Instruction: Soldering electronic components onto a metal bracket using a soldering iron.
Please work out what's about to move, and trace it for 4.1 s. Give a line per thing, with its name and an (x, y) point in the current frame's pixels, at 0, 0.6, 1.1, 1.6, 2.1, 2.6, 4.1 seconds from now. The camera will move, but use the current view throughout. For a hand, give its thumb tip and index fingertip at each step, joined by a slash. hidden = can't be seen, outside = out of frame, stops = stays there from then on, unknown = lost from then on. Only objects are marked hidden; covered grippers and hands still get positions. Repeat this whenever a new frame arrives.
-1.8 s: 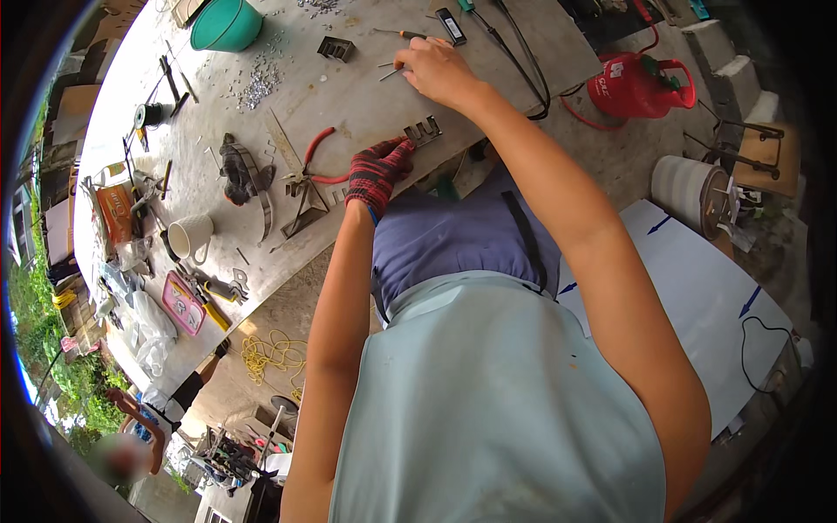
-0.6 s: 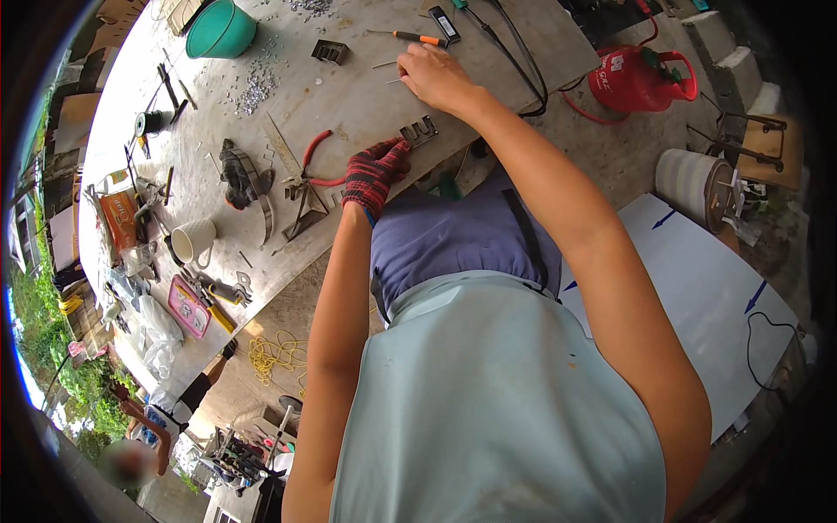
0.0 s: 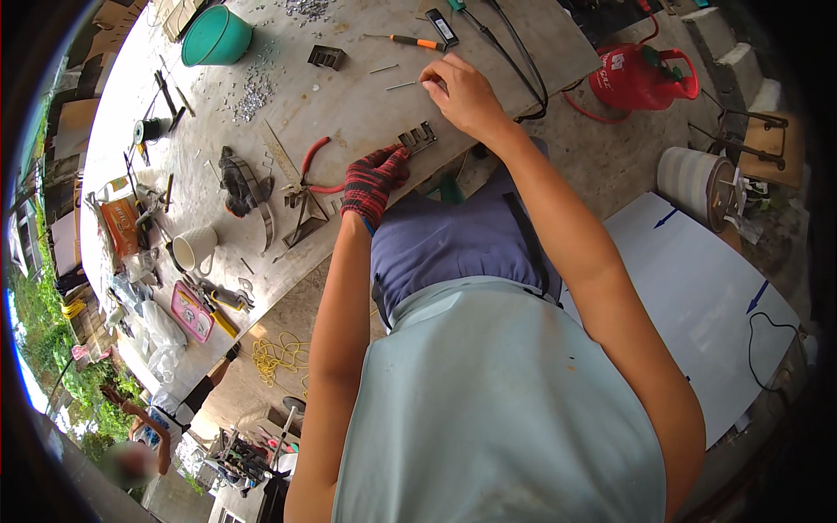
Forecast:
left hand: (404, 150)/(401, 149) (402, 157)/(400, 156) (405, 154)/(404, 151) (414, 148)/(413, 148) (418, 152)/(415, 151) (423, 157)/(418, 153) (434, 154)/(427, 153)
right hand: (426, 85)/(427, 81) (480, 125)/(477, 121) (469, 121)/(466, 116) (394, 73)/(389, 68) (380, 35)/(378, 32) (354, 28)/(353, 29) (288, 81)/(283, 84)

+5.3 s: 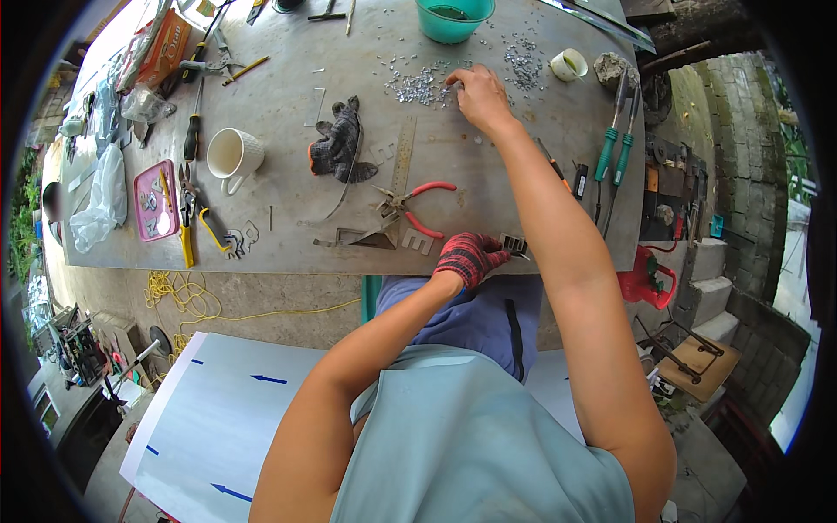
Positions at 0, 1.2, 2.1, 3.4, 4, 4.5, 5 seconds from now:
tiny solder piece: hidden hidden hidden (519, 139) (533, 184) (533, 242) hidden
left hand: (507, 257)/(494, 247) (498, 260)/(486, 250) (497, 257)/(486, 250) (497, 257)/(486, 249) (489, 258)/(484, 236) (487, 243)/(481, 219) (481, 240)/(473, 219)
right hand: (463, 91)/(450, 82) (551, 93)/(545, 88) (530, 107)/(532, 105) (528, 146)/(526, 140) (535, 189)/(540, 187) (536, 249)/(538, 243) (508, 261)/(513, 261)

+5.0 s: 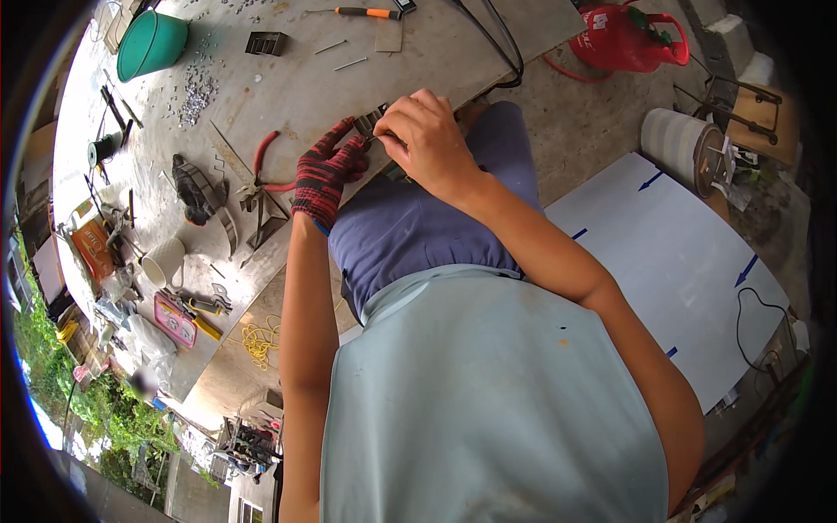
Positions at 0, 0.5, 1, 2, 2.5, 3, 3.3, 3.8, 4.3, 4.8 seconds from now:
left hand: (359, 138)/(349, 122) (364, 133)/(354, 120) (363, 135)/(354, 122) (371, 146)/(360, 127) (369, 144)/(360, 127) (370, 134)/(361, 121) (363, 131)/(358, 116) (340, 121)/(318, 106) stops
right hand: (385, 140)/(386, 136) (384, 140)/(375, 134) (441, 82)/(433, 69) outside (320, 45)/(318, 35) (381, 137)/(375, 131) (384, 136)/(377, 130) outside outside outside

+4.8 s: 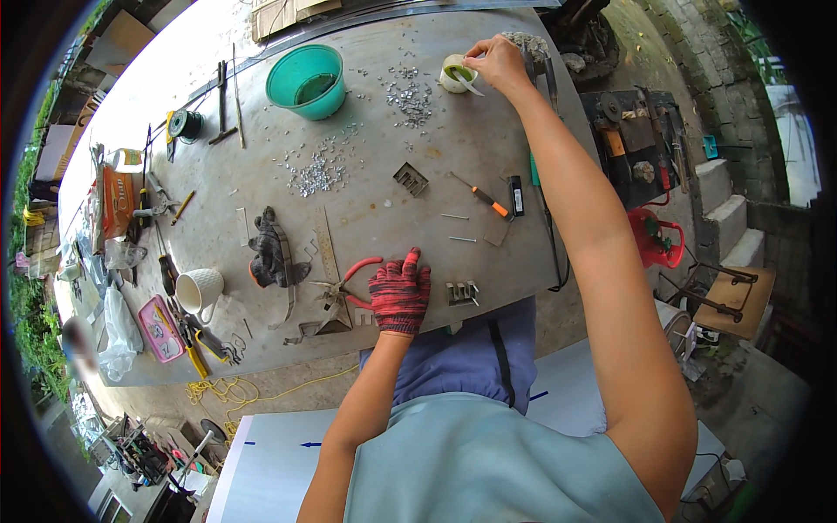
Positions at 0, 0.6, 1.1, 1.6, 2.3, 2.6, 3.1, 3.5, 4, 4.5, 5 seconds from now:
long steel nail: (463, 239) (463, 239) (463, 239) (463, 239) (463, 239) (463, 239) (463, 239) (463, 239) (463, 239) (457, 230) (472, 288)
tiny solder piece: hidden hidden (474, 59) (466, 294) (448, 293) hidden hidden hidden hidden hidden hidden
left hand: (424, 271)/(415, 249) (423, 270)/(413, 249) (424, 268)/(413, 249) (414, 263)/(414, 248) (436, 281)/(435, 264) (444, 289)/(439, 268) (447, 293)/(440, 270) (437, 294)/(437, 269) stops
right hand: (465, 62)/(470, 57) (464, 70)/(466, 66) (479, 59)/(487, 55) (473, 293)/(476, 288) (453, 297)/(456, 297) (453, 298)/(455, 297) (459, 301)/(459, 295) (526, 266)/(527, 259) (497, 255)/(500, 245) (472, 235)/(478, 226) (487, 293)/(486, 290)

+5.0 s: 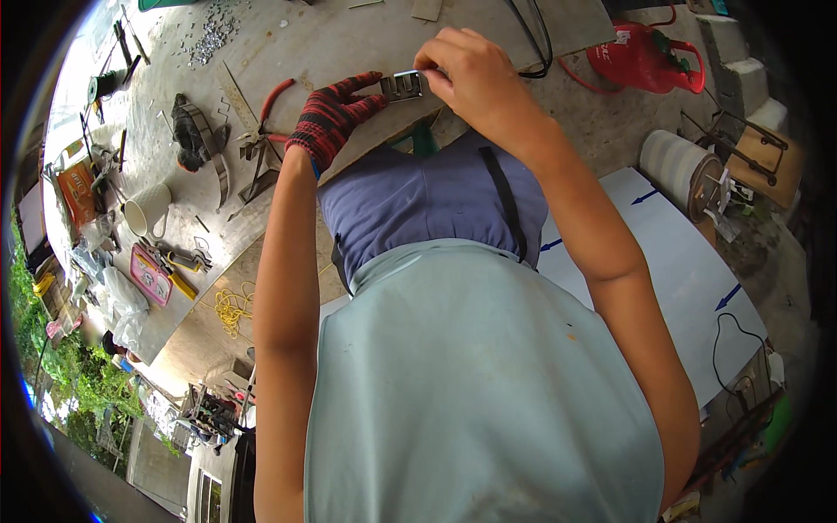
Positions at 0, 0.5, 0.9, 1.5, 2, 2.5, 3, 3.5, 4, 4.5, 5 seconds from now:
long steel nail: (409, 73) hidden hidden hidden hidden (399, 94) stops
right hand: (430, 72)/(426, 68) (420, 89)/(414, 87) (412, 89)/(407, 88) (416, 86)/(411, 82) (414, 84)/(408, 83) (416, 85)/(413, 87) stops

